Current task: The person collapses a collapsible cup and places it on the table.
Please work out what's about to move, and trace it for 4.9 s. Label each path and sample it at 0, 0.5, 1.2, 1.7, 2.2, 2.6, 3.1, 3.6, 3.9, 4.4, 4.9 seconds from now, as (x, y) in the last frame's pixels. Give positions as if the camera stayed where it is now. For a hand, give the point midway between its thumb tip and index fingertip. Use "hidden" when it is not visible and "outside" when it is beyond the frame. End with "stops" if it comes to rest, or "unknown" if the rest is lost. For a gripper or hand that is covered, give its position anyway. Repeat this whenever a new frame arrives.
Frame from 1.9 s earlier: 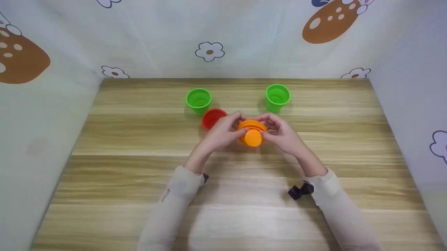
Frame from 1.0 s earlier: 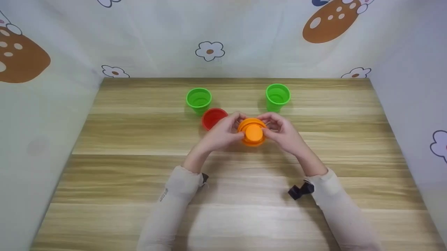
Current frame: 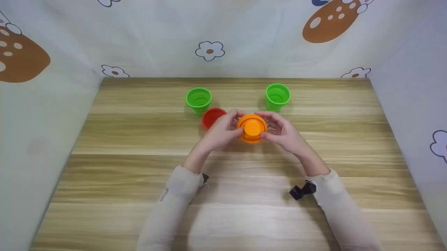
orange collapsible cup: (252, 128) (253, 128) (251, 128) (251, 128) (252, 126) (252, 121) (250, 114) stops
left hand: (243, 126) (245, 127) (245, 128) (244, 128) (245, 126) (244, 120) (242, 113) (247, 113) (246, 114) stops
right hand: (255, 126) (256, 126) (255, 126) (254, 127) (254, 125) (257, 120) (258, 118) (259, 116) (258, 116) stops

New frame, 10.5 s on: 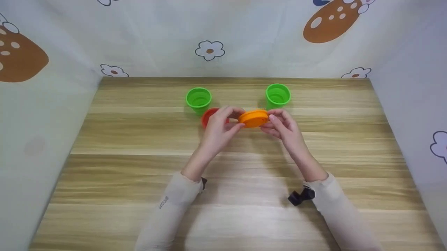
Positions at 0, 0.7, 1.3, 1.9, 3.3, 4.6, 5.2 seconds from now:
orange collapsible cup: (254, 119) (254, 121) (254, 119) (257, 115) (262, 115) (262, 118) (262, 120)

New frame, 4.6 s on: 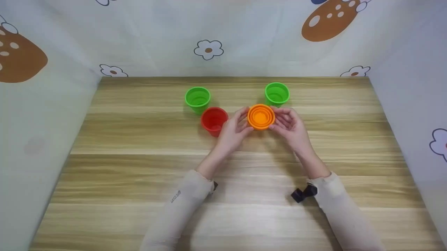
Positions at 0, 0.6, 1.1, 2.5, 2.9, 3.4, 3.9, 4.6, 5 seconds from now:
orange collapsible cup: (261, 117) (261, 118) (260, 120) (258, 126) stops
left hand: (248, 120) (248, 121) (248, 122) (247, 125) (247, 125) (249, 124) (249, 119) (245, 111) (232, 107)
right hand: (270, 121) (269, 123) (268, 121) (266, 124) (266, 124) (266, 123) (267, 120) (260, 117) (253, 118)

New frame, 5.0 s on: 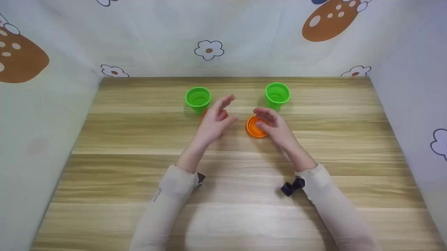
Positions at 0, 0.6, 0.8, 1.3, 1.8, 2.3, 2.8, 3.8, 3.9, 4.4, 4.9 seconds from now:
red collapsible cup: (215, 120) (215, 120) (215, 120) (215, 120) (215, 120) (215, 121) (215, 121) (222, 123) (222, 122) (226, 122) (234, 123)
left hand: (233, 107) (217, 109) (213, 110) (204, 112) (198, 119) (202, 123) (205, 124) (211, 122) (212, 122) (216, 119) (222, 116)
right hand: (254, 118) (244, 121) (241, 122) (235, 124) (229, 125) (226, 125) (225, 126) (231, 126) (232, 125) (235, 123) (243, 121)

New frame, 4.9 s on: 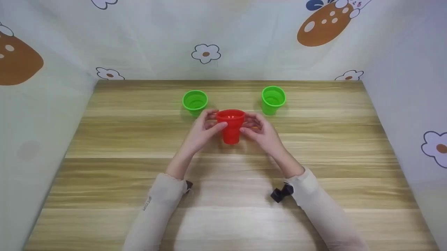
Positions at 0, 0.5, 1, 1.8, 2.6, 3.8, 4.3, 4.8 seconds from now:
red collapsible cup: (231, 126) (236, 130) (237, 131) (237, 134) stops
left hand: (220, 119) (226, 120) (229, 123) (230, 125) (231, 127) (233, 129) (231, 129) (228, 127)
right hand: (240, 124) (243, 121) (246, 125) (245, 126) (245, 128) (244, 130) stops

